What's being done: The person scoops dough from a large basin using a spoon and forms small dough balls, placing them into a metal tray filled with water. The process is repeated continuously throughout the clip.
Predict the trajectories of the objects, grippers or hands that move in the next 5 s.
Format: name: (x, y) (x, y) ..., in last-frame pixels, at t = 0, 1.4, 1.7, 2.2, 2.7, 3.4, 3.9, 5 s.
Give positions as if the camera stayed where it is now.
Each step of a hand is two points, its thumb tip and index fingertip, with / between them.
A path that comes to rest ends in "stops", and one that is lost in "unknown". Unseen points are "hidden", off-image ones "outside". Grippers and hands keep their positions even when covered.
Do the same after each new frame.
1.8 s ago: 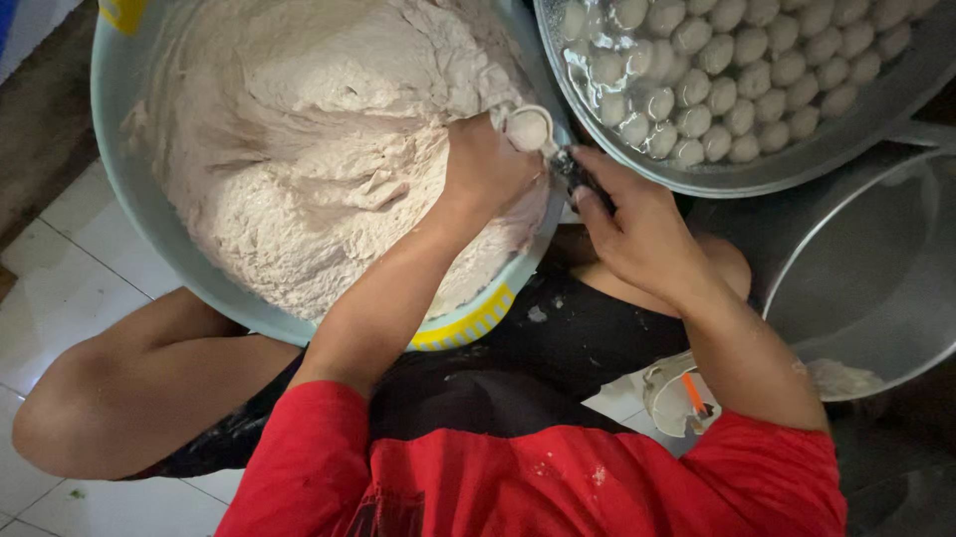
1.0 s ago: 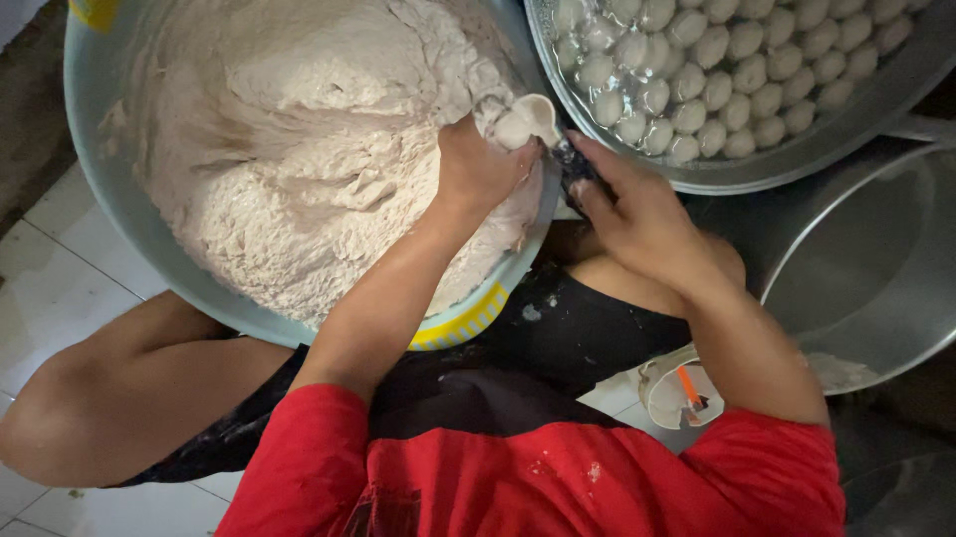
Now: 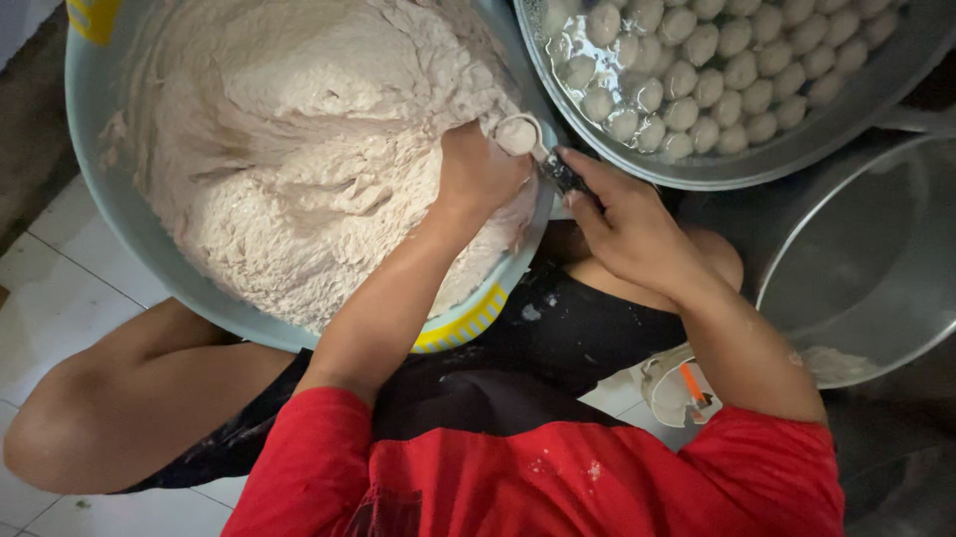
white scoop spoon with dark handle: (541, 155) (563, 155) (547, 170) (650, 27) (667, 77) (558, 167) (658, 63) (679, 54)
left hand: (528, 143)/(514, 126) (532, 142)/(503, 104) (530, 157)/(507, 137) (435, 143)/(411, 133) (517, 205)/(495, 167) (539, 155)/(519, 118) (542, 143)/(501, 128) (548, 139)/(518, 116)
right hand: (570, 198)/(561, 146) (587, 191)/(588, 142) (571, 212)/(560, 173) (656, 82)/(657, 35) (668, 122)/(679, 75) (587, 202)/(576, 154) (668, 101)/(666, 63) (679, 103)/(689, 50)

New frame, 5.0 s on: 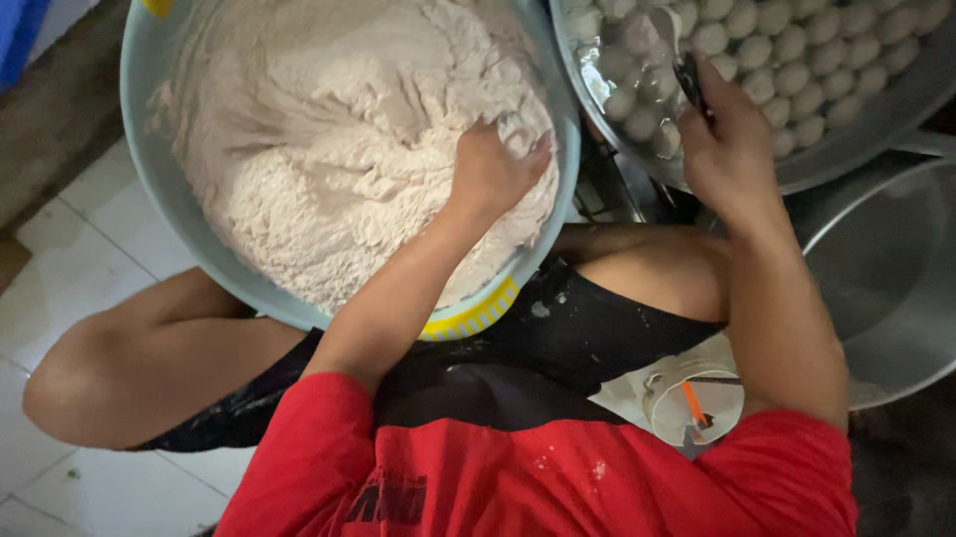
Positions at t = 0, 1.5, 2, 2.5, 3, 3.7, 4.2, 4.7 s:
white scoop spoon with dark handle: (681, 63) (593, 141) (619, 105) (586, 145) (622, 91) (553, 168) (618, 66) (642, 35)
small dough ball: hidden (529, 141) (602, 67) hidden hidden hidden hidden hidden
small dough ball: hidden hidden hidden (533, 137) (607, 53) hidden hidden hidden
left hand: (549, 138)/(522, 115) (556, 135)/(537, 103) (555, 149)/(513, 130) (559, 139)/(539, 115) (555, 147)/(518, 133) (545, 151)/(537, 138) (532, 176)/(479, 159) (555, 136)/(530, 126)
right hand: (678, 110)/(691, 59) (626, 177)/(619, 143) (641, 153)/(634, 114) (621, 182)/(609, 133) (645, 144)/(639, 97) (588, 207)/(572, 159) (635, 113)/(622, 70) (651, 82)/(670, 36)

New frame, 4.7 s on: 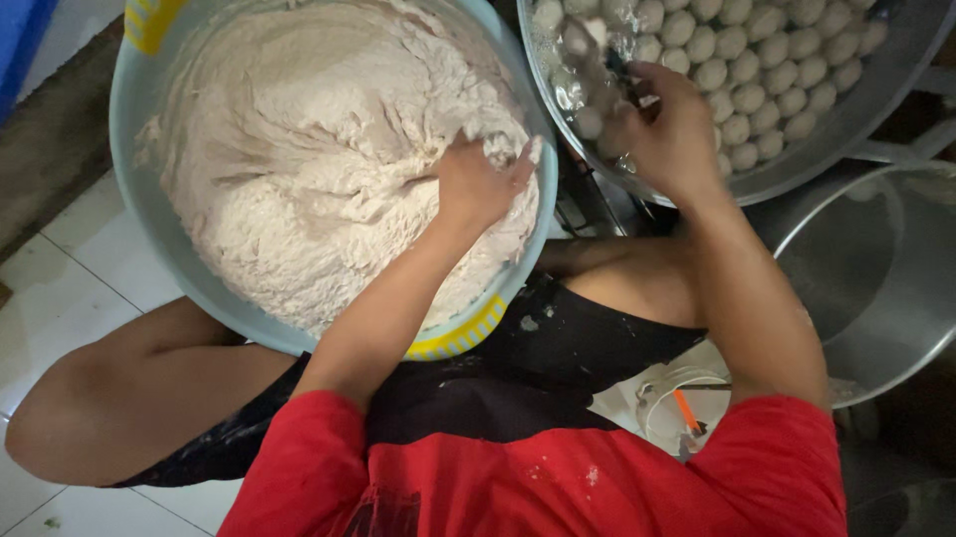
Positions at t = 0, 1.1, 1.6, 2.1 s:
white scoop spoon with dark handle: (609, 58) (639, 80) (547, 170) (632, 101)
right hand: (621, 102)/(635, 59) (647, 119)/(643, 87) (581, 202)/(561, 166) (651, 146)/(645, 109)

